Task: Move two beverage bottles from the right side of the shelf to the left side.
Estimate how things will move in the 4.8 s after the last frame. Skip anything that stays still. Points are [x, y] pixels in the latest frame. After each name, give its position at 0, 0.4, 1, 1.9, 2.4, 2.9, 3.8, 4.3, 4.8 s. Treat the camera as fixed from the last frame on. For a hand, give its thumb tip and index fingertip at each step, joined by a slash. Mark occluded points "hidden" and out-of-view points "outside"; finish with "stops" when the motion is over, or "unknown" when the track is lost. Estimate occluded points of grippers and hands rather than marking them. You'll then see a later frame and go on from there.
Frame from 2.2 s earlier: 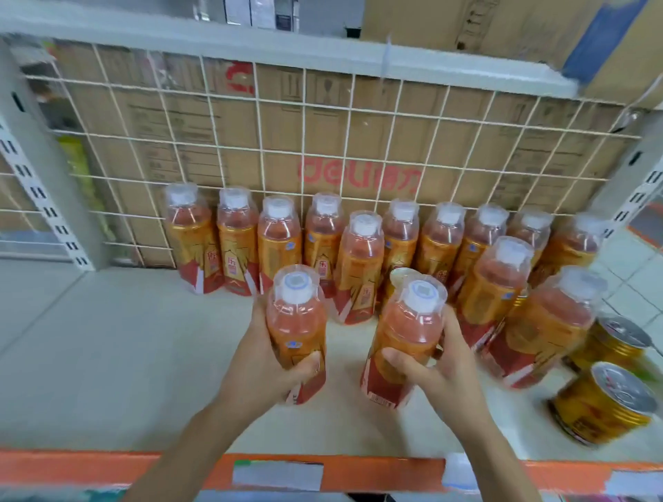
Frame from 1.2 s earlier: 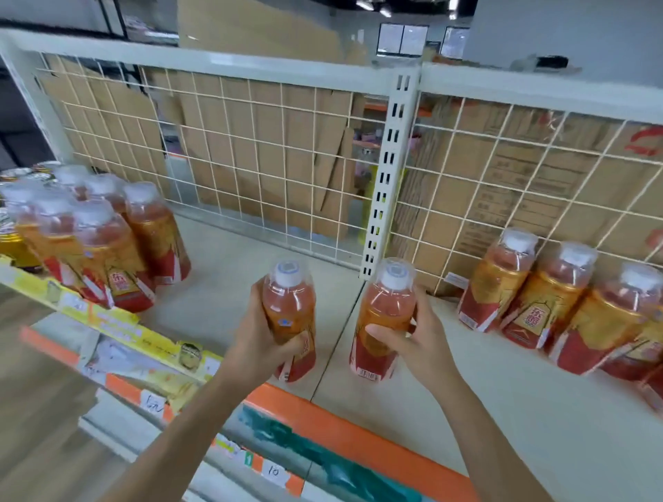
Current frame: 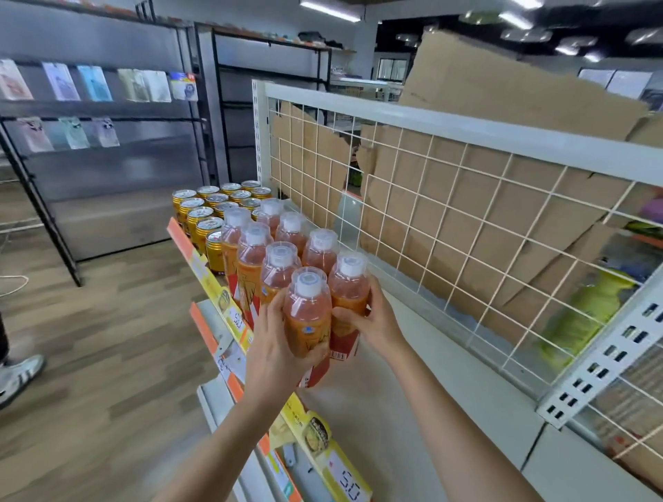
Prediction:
orange drink bottle: [309, 325] [304, 325] [296, 315] stops
orange drink bottle: outside outside outside outside outside outside [438, 441] [335, 362] [338, 358]
orange drink bottle: outside outside outside outside outside outside outside [495, 414] [385, 333]
left hand: [329, 345]/[288, 288] [308, 356]/[277, 303] outside/[340, 429] outside outside outside [476, 481]/[454, 410] [359, 382]/[336, 329] [363, 383]/[326, 304]
right hand: [329, 308]/[351, 269] [358, 349]/[384, 309] outside outside outside outside outside [481, 424]/[507, 370] [361, 336]/[388, 303]

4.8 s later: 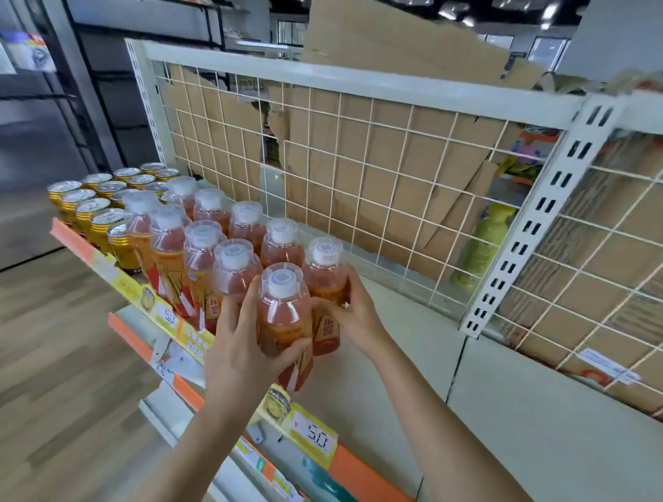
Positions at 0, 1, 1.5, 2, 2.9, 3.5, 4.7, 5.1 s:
orange drink bottle: [285, 326] [260, 306] stops
orange drink bottle: [326, 293] [324, 278] stops
orange drink bottle: outside outside outside outside outside outside [327, 354] [325, 351]
orange drink bottle: outside outside outside outside outside outside [459, 364] [370, 320]
left hand: [313, 341]/[263, 275] [396, 420]/[379, 368] outside/[553, 434] outside outside outside [370, 374]/[318, 313] [353, 377]/[307, 307]
right hand: [304, 300]/[325, 264] [626, 492]/[655, 421] outside outside outside outside [443, 373]/[463, 313] [352, 330]/[372, 282]

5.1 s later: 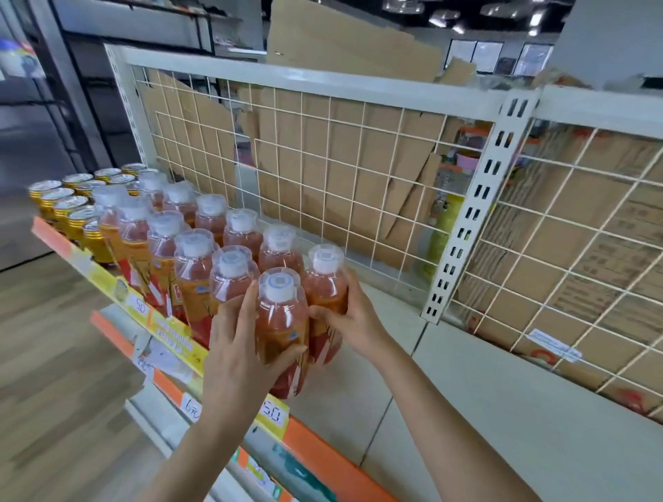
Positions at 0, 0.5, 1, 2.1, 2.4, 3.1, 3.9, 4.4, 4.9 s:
orange drink bottle: [282, 331] [283, 329] [273, 317] stops
orange drink bottle: [325, 302] [324, 303] [323, 287] stops
orange drink bottle: outside outside outside outside outside outside [467, 427] [349, 369] [337, 363]
orange drink bottle: outside outside outside outside outside outside outside [526, 400] [382, 326]
left hand: [302, 351]/[259, 286] [303, 347]/[255, 284] [341, 383]/[324, 337] outside outside outside [492, 450]/[459, 381] [368, 390]/[337, 330] [363, 394]/[306, 315]
right hand: [306, 310]/[327, 267] [318, 310]/[330, 265] [518, 400]/[521, 349] outside outside outside outside [500, 399]/[530, 333] [356, 327]/[382, 272]

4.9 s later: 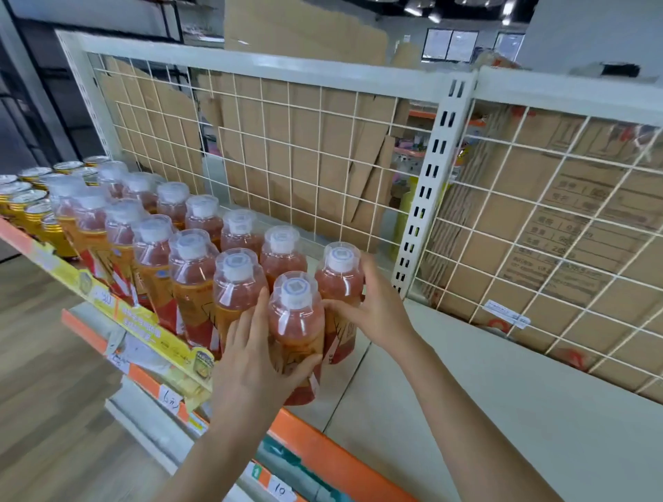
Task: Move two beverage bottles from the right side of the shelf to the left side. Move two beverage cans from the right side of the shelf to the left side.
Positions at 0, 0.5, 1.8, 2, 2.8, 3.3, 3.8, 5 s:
orange drink bottle: [296, 336] [286, 337] hidden hidden hidden hidden hidden [261, 355]
orange drink bottle: [340, 300] [329, 301] hidden hidden hidden hidden hidden [307, 331]
gold drink can: outside outside outside outside outside hidden outside [234, 439]
left hand: [321, 363]/[266, 293] [303, 353]/[261, 287] outside/[550, 458] [621, 489]/[606, 430] outside outside outside outside
right hand: [313, 301]/[339, 250] [311, 305]/[351, 235] outside outside unknown

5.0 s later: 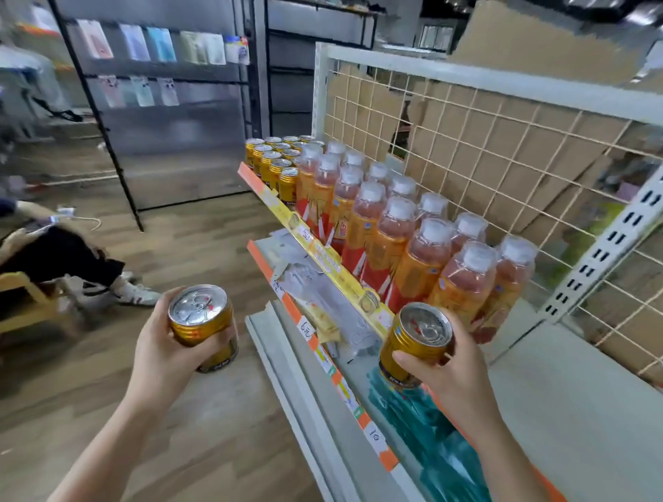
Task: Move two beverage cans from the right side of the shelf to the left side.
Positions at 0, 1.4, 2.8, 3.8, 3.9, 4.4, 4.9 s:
gold drink can: [203, 328] [175, 143] [324, 119] [329, 154] [329, 154] [327, 149] [327, 149]
gold drink can: [415, 345] [242, 156] [335, 128] [338, 161] stops
left hand: [239, 338]/[207, 294] [186, 154]/[182, 134] [327, 128]/[337, 114] [336, 149]/[345, 155] [337, 149]/[345, 155] [325, 151]/[340, 151] [280, 135]/[297, 133]
right hand: [390, 357]/[413, 312] [229, 161]/[250, 148] [328, 129]/[347, 118] [342, 147]/[350, 158] [341, 147]/[350, 160] [330, 148]/[348, 153] [282, 159]/[295, 148]

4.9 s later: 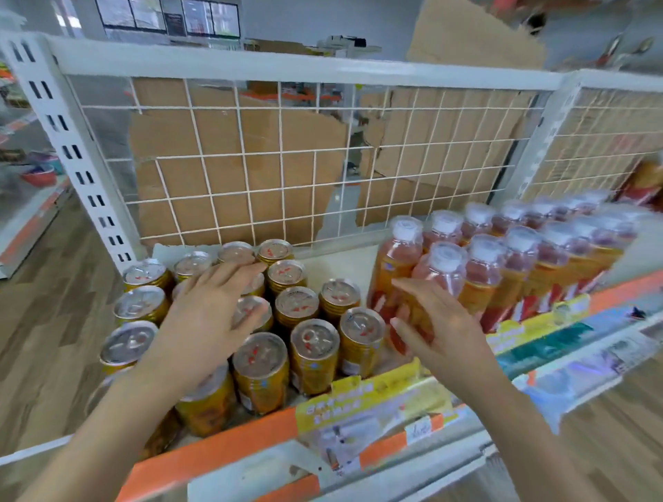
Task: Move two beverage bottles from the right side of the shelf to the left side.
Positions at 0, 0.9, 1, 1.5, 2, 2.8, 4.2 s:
left hand: [269, 303]/[266, 268] outside outside outside outside outside outside
right hand: [392, 319]/[390, 283] outside outside outside outside outside outside

